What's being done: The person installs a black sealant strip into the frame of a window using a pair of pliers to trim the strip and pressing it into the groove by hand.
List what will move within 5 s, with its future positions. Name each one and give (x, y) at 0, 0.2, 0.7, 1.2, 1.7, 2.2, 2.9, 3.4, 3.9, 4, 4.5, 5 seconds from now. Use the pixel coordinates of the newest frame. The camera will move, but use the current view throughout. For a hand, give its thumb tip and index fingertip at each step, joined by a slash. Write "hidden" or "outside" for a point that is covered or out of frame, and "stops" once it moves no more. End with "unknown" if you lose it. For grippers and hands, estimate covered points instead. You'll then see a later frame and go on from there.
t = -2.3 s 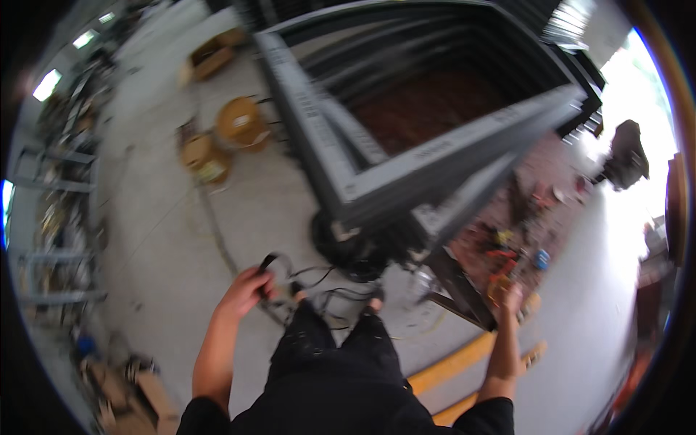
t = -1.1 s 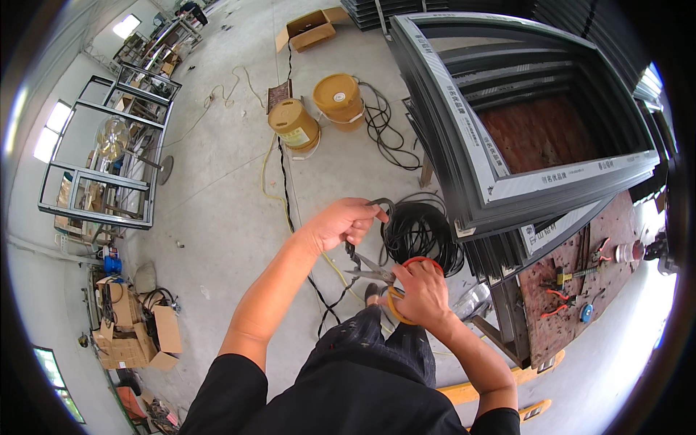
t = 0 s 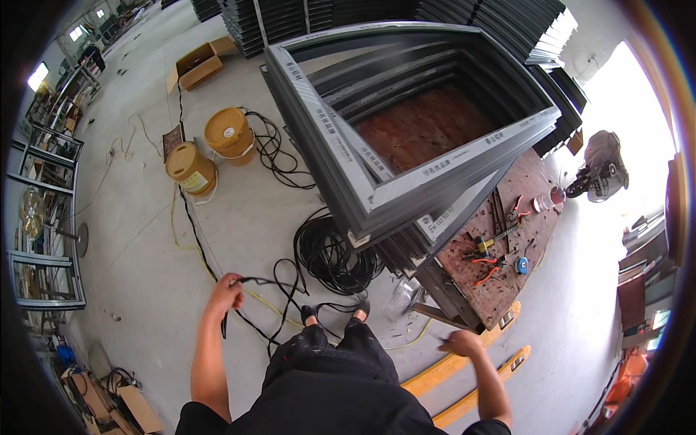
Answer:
grey aluminium window frame: (411, 103) (411, 103) (411, 103) (411, 103) (411, 103) (411, 103) (411, 103) (411, 103) (411, 103) (411, 103) (428, 100) (408, 97)
black rubber sealant strip: (252, 281) (277, 293) (339, 316) (347, 280) (333, 284) (316, 294) (173, 207) (327, 305) (388, 292) (427, 297) (478, 176) (391, 122)
scissors with orange and yellow handles: (450, 344) (500, 301) (490, 275) stops
left hand: (239, 283)/(242, 281) (274, 295)/(275, 292) (335, 331)/(333, 323) (311, 286)/(309, 285) (312, 281)/(311, 271) (280, 276)/(279, 269) (98, 179)/(103, 165) (303, 203)/(312, 200) (312, 253)/(311, 243) (310, 249)/(308, 232) (438, 177)/(424, 157) (279, 131)/(278, 131)
right hand: (439, 349)/(451, 346) (497, 304)/(504, 300) (347, 326)/(345, 296) (368, 309)/(354, 304) (353, 317)/(338, 310) (347, 311)/(333, 305) (488, 320)/(469, 321) (347, 361)/(323, 359) (419, 307)/(400, 292) (520, 268)/(513, 263) (476, 121)/(482, 129) (401, 149)/(408, 150)

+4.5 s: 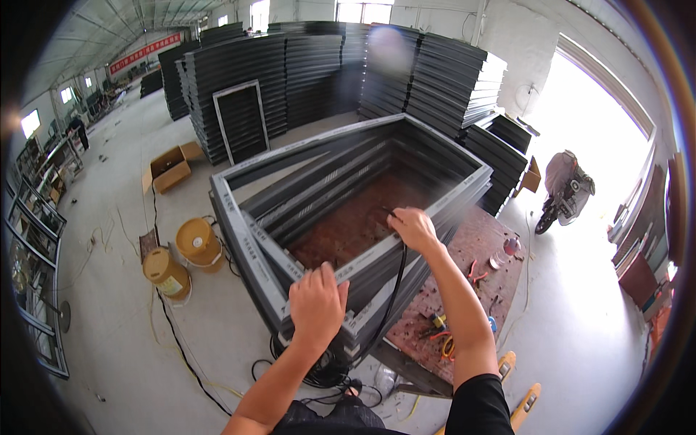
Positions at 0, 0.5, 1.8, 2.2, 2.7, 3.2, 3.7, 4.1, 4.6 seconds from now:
grey aluminium window frame: (350, 207) (333, 209) (338, 233) stops
black rubber sealant strip: (401, 266) (304, 241) (281, 291) (288, 296) (292, 293) (291, 293) (291, 295) (285, 291) (282, 289)
left hand: (346, 281)/(331, 267) (221, 256)/(221, 256) (255, 277)/(268, 288) (263, 273)/(266, 293) (269, 272)/(270, 300) (268, 273)/(272, 295) (266, 273)/(273, 292) (262, 268)/(267, 282) (259, 270)/(265, 282)
right hand: (390, 218)/(399, 223) (314, 263)/(321, 263) (297, 298)/(300, 303) (307, 307)/(308, 313) (312, 308)/(315, 310) (310, 308)/(313, 313) (308, 312)/(310, 316) (305, 303)/(306, 311) (303, 305)/(306, 300)

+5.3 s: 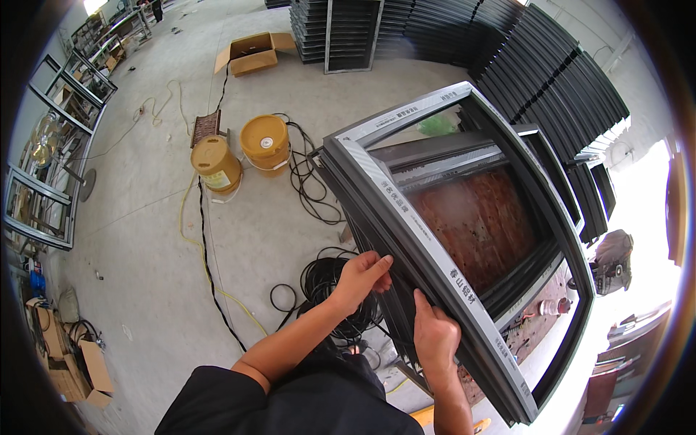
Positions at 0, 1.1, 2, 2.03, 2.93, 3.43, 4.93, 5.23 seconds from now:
grey aluminium window frame: (470, 231) (475, 237) (492, 256) (493, 255) (490, 258) (512, 280) (506, 269) (504, 270)
black rubber sealant strip: (402, 281) (411, 292) (474, 386) (474, 384) (453, 361) (473, 383) (457, 364) (460, 370)
left hand: (388, 254)/(386, 272) (398, 267)/(397, 285) (389, 261)/(389, 273) (387, 255)/(387, 267) (389, 227)/(386, 246) (404, 292)/(417, 286) (390, 230)/(389, 239) (399, 246)/(395, 261)
right hand: (422, 308)/(422, 293) (421, 315)/(423, 303) (524, 394)/(523, 392) (521, 394)/(521, 392) outside (503, 434)/(509, 432) outside (499, 434)/(500, 430)

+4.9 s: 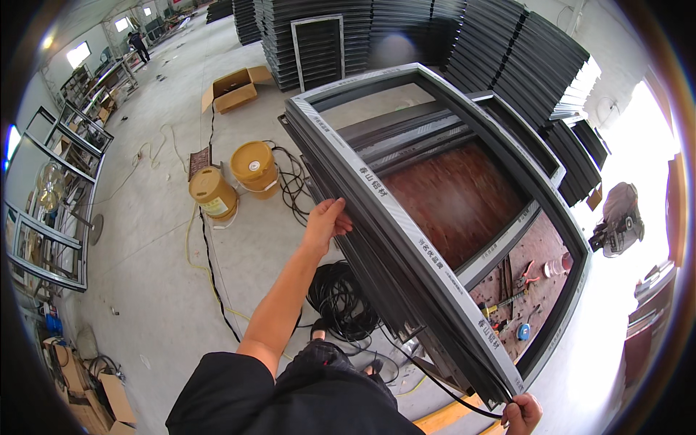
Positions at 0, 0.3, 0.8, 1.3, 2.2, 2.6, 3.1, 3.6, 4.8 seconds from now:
grey aluminium window frame: (455, 207) (453, 208) (454, 210) (458, 212) (466, 225) (466, 232) (465, 235) (473, 244) (498, 259)
black rubber sealant strip: (430, 315) (435, 322) (438, 334) (444, 346) (430, 340) (438, 352) (447, 358) (451, 362) (469, 400)
left hand: (341, 198)/(345, 208) (350, 209)/(352, 225) (372, 242)/(372, 262) (394, 271)/(388, 290) (365, 251)/(360, 271) (401, 323)/(412, 312) (411, 329)/(429, 322) (425, 342)/(440, 339) (457, 366)/(457, 369)
right hand: (510, 406)/(509, 403) (509, 400)/(509, 396) (507, 401)/(510, 396) (500, 400)/(503, 397) (489, 401)/(495, 395) (482, 403)/(486, 397) (480, 399)/(486, 392) (474, 404)/(481, 397) (498, 424)/(504, 421)

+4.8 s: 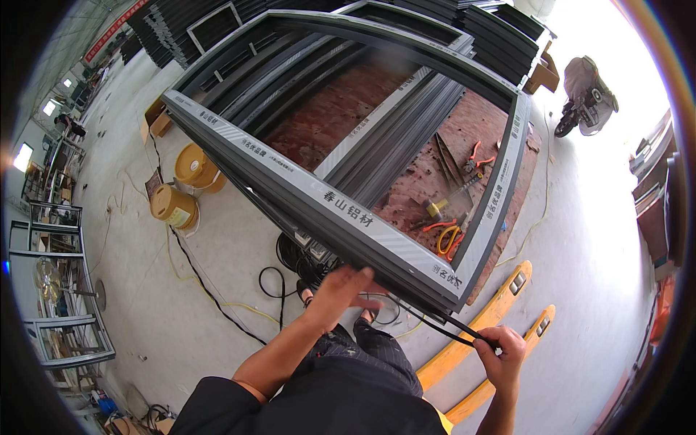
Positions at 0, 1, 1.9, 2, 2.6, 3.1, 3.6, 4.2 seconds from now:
grey aluminium window frame: (364, 130) (363, 130) (344, 92) (337, 88) (332, 97) (361, 114) stops
black rubber sealant strip: (424, 315) (437, 317) (266, 274) (266, 274) (236, 253) (236, 264) (232, 270) (237, 278)
scissors with orange and yellow handles: (449, 239) (449, 239) hidden hidden hidden (443, 246) (469, 247) hidden
pliers with orange-red handles: (444, 225) (444, 225) hidden hidden hidden hidden hidden (458, 261)
left hand: (370, 271)/(383, 276) (314, 256)/(337, 270) (243, 108)/(237, 100) (229, 128)/(229, 120) (247, 260)/(250, 261) (233, 264)/(240, 274) (210, 264)/(215, 272) (217, 266)/(221, 275)
right hand: (477, 343)/(483, 337) (480, 336)/(485, 327) (329, 206)/(351, 217) (308, 192)/(327, 205) (311, 197)/(317, 202) (448, 250)/(458, 245) (470, 255)/(482, 247) (472, 243)/(476, 246)

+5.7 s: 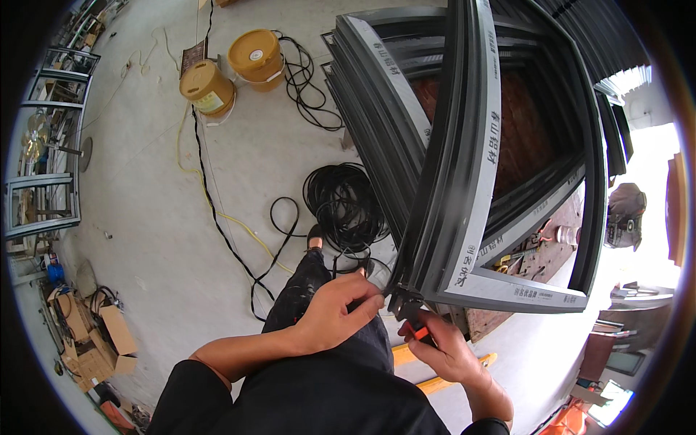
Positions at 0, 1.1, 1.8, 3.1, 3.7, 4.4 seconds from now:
black rubber sealant strip: (389, 289) (387, 282) (381, 285) (380, 302) (393, 286) (393, 275)
pliers with orange-red handles: (418, 328) (414, 321) (497, 313) hidden hidden hidden
left hand: (378, 302)/(376, 301) (380, 303)/(378, 297) (374, 294)/(371, 298) (394, 275)/(384, 283) (390, 291)/(384, 296) (387, 273)/(374, 268)
right hand: (411, 346)/(408, 328) (411, 332)/(413, 312) (499, 309)/(504, 302) (376, 328)/(364, 330) (426, 308)/(421, 299) (426, 309)/(418, 294)

